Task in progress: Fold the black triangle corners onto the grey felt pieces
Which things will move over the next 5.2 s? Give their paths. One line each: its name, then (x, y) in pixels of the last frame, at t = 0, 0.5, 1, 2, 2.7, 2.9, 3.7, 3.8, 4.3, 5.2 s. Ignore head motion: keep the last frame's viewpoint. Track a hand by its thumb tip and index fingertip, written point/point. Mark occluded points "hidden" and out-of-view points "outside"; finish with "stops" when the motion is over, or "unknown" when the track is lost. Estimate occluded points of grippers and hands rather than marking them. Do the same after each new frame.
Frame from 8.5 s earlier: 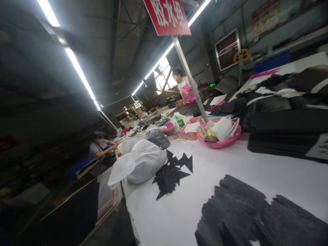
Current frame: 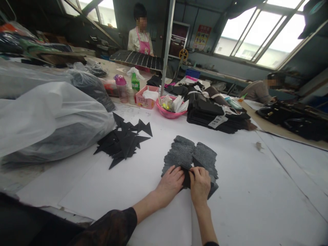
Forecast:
black triangular felt piece: (187, 178) (193, 178) (152, 231) (147, 223) (145, 224) stops
left hand: (184, 183)/(185, 175) (183, 183)/(185, 175) (146, 193)/(147, 195) (144, 205)/(141, 206) (142, 206)/(145, 204) (141, 207)/(144, 205) (140, 211)/(143, 209) (140, 211)/(143, 209) (140, 211)/(145, 204) (140, 210)/(145, 204)
right hand: (191, 171)/(190, 170) (207, 179)/(208, 177) (157, 218)/(158, 212) (151, 218)/(152, 211) (152, 220)/(152, 209) (152, 221)/(150, 208) (153, 221)/(148, 211) stops

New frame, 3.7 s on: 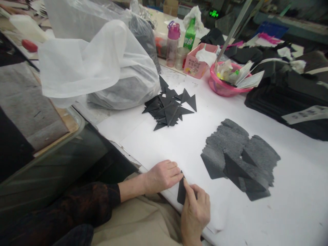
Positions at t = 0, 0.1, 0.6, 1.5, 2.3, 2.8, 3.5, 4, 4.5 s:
black triangular felt piece: (181, 190) (181, 190) (181, 191) (181, 190) (182, 187) (182, 188) (184, 192) (186, 193) (188, 193)
left hand: (179, 177)/(181, 177) (179, 177)/(181, 177) (179, 178)/(184, 174) (179, 177)/(183, 173) (176, 174)/(183, 172) (176, 175)/(183, 173) (181, 184)/(188, 181) (183, 189)/(190, 186) (186, 194)/(191, 191)
right hand: (189, 191)/(185, 180) (189, 191)/(184, 179) (188, 190)/(185, 179) (188, 191)/(184, 180) (190, 192)/(188, 183) (191, 198)/(188, 183) (192, 205)/(191, 195) (198, 214)/(194, 200) (199, 216)/(195, 203)

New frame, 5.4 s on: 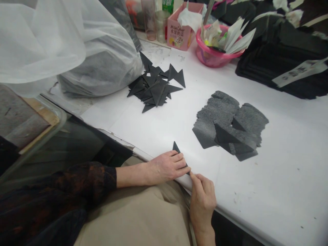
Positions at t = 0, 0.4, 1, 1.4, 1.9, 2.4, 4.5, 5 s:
black triangular felt piece: (229, 139) (229, 139) (229, 139) (229, 139) (229, 139) (229, 139) (228, 140) (240, 148)
left hand: (182, 171)/(190, 168) (183, 171)/(189, 168) (184, 174)/(191, 171) (184, 175)/(190, 172) (183, 173)/(187, 170) (177, 163)/(182, 159) unknown
right hand: (193, 180)/(190, 173) (193, 181)/(192, 174) (194, 183)/(193, 176) (194, 183)/(193, 175) (190, 182)/(190, 171) (191, 186)/(193, 176) (222, 141)/(224, 138) (237, 157)/(230, 149)

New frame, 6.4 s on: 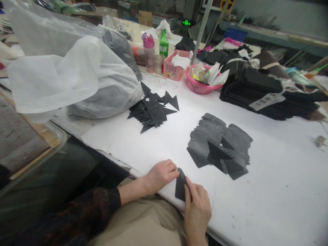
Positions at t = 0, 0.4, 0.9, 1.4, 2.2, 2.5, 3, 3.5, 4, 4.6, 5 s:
black triangular felt piece: (181, 185) (179, 186) (178, 186) (177, 187) (177, 186) (176, 185) (178, 186) (179, 188) (181, 189) (184, 191) (186, 193)
left hand: (178, 175)/(176, 176) (178, 173)/(183, 170) (178, 173)/(179, 173) (177, 173)/(180, 171) (176, 173)/(178, 171) (177, 172)/(180, 170) (176, 174)/(180, 172) (176, 176)/(182, 174) (178, 180)/(183, 179) (182, 185)/(184, 185) (184, 192)/(186, 189)
right hand: (186, 188)/(187, 178) (187, 189)/(186, 180) (186, 189)/(184, 176) (186, 189)/(183, 177) (187, 188)/(183, 177) (186, 185)/(182, 174) (186, 189)/(185, 183) (189, 194)/(187, 186) (191, 201)/(189, 191) (192, 205)/(190, 194) (195, 209)/(193, 201)

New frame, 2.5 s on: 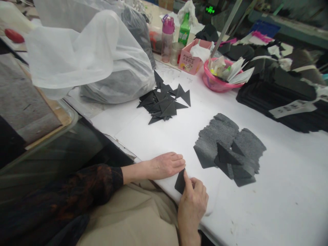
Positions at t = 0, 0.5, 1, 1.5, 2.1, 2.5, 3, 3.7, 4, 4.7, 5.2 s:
black triangular felt piece: (180, 182) (181, 183) (182, 185) (183, 186) (186, 188) (188, 190) (188, 188) (186, 182) (186, 179) stops
left hand: (181, 169)/(184, 167) (180, 171)/(184, 169) (180, 173)/(186, 172) (181, 177)/(186, 176) (185, 182)/(186, 183) (187, 189)/(188, 187) (188, 195)/(190, 193) (190, 203)/(191, 200) (190, 202)/(190, 200) (190, 205)/(192, 202) (189, 204)/(194, 200)
right hand: (189, 183)/(185, 171) (188, 187)/(188, 181) (191, 192)/(189, 184) (192, 199)/(190, 189) (193, 203)/(191, 192) (195, 208)/(193, 200) (195, 210)/(195, 204) (195, 212)/(195, 207) (197, 213)/(197, 208) (203, 222)/(196, 207) (200, 220)/(201, 209)

